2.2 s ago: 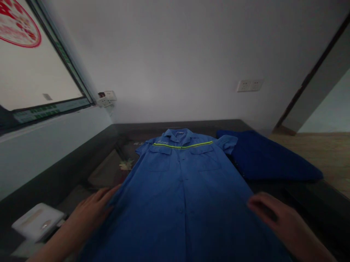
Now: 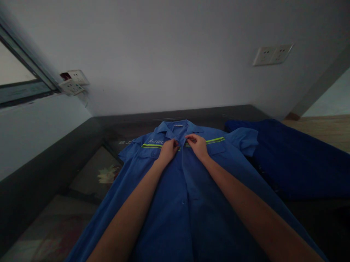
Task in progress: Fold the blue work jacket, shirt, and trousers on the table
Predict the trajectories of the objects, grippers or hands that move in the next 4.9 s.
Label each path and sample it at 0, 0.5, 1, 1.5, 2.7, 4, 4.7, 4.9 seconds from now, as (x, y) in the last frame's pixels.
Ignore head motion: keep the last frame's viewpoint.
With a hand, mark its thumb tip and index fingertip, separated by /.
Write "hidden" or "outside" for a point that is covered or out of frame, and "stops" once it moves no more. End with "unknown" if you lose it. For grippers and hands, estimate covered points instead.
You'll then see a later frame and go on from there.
right hand: (187, 140)/(184, 139) (185, 142)/(181, 141) (185, 144)/(182, 142) (188, 139)/(188, 139) (183, 144)/(181, 144) stops

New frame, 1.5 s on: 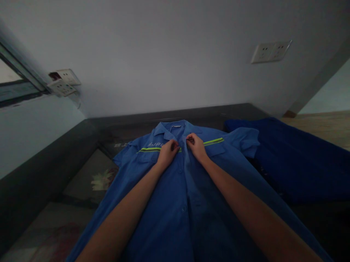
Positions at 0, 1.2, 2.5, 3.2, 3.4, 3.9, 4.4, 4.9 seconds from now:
right hand: (186, 141)/(186, 140) (181, 146)/(179, 146) (181, 148)/(179, 147) (179, 148)/(179, 146) (180, 147)/(178, 145) (179, 147)/(179, 146) (181, 143)/(182, 146) (181, 143)/(183, 146)

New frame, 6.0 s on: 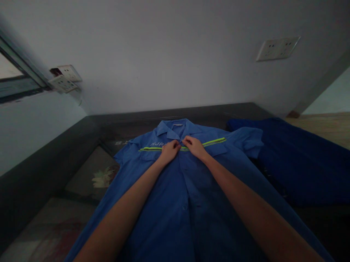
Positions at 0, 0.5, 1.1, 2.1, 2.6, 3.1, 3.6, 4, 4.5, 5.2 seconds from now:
blue short-sleeved work shirt with yellow stripe: (185, 189) (184, 190) (183, 190) (183, 189) (185, 188) (185, 188) (185, 188) (187, 194) (188, 193) (189, 198)
left hand: (180, 146)/(180, 148) (179, 145)/(180, 145) (179, 146)/(179, 147) (178, 148)/(180, 142) (177, 147)/(180, 141) (177, 147)/(179, 141) (177, 160)/(182, 156) (180, 173)/(180, 170) (184, 169)/(183, 170) (184, 168)/(185, 169)
right hand: (183, 141)/(184, 145) (182, 142)/(184, 143) (183, 143)/(183, 144) (188, 142)/(187, 141) (190, 142)/(188, 141) (190, 145)/(186, 143) (184, 179)/(185, 171) (192, 172)/(188, 168) (191, 167)/(187, 164) (192, 167)/(188, 163)

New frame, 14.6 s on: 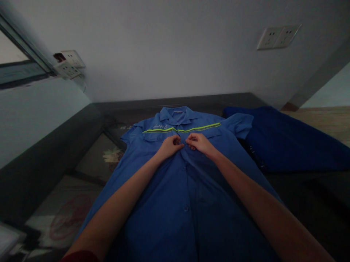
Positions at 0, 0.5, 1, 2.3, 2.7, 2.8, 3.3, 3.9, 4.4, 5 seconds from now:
left hand: (184, 146)/(180, 144) (182, 145)/(179, 145) (182, 142)/(179, 145) (183, 148)/(184, 145) (182, 144)/(185, 141) (183, 147)/(186, 143) (182, 172)/(181, 169) (185, 176)/(183, 174) (186, 173)/(183, 176) (187, 174)/(186, 176)
right hand: (184, 141)/(187, 143) (185, 143)/(187, 144) (184, 141)/(186, 144) (198, 139)/(196, 137) (194, 161)/(191, 161) (192, 171)/(191, 169) (197, 171)/(199, 168) (191, 172)/(193, 173) (193, 170)/(190, 170) (192, 173)/(190, 171)

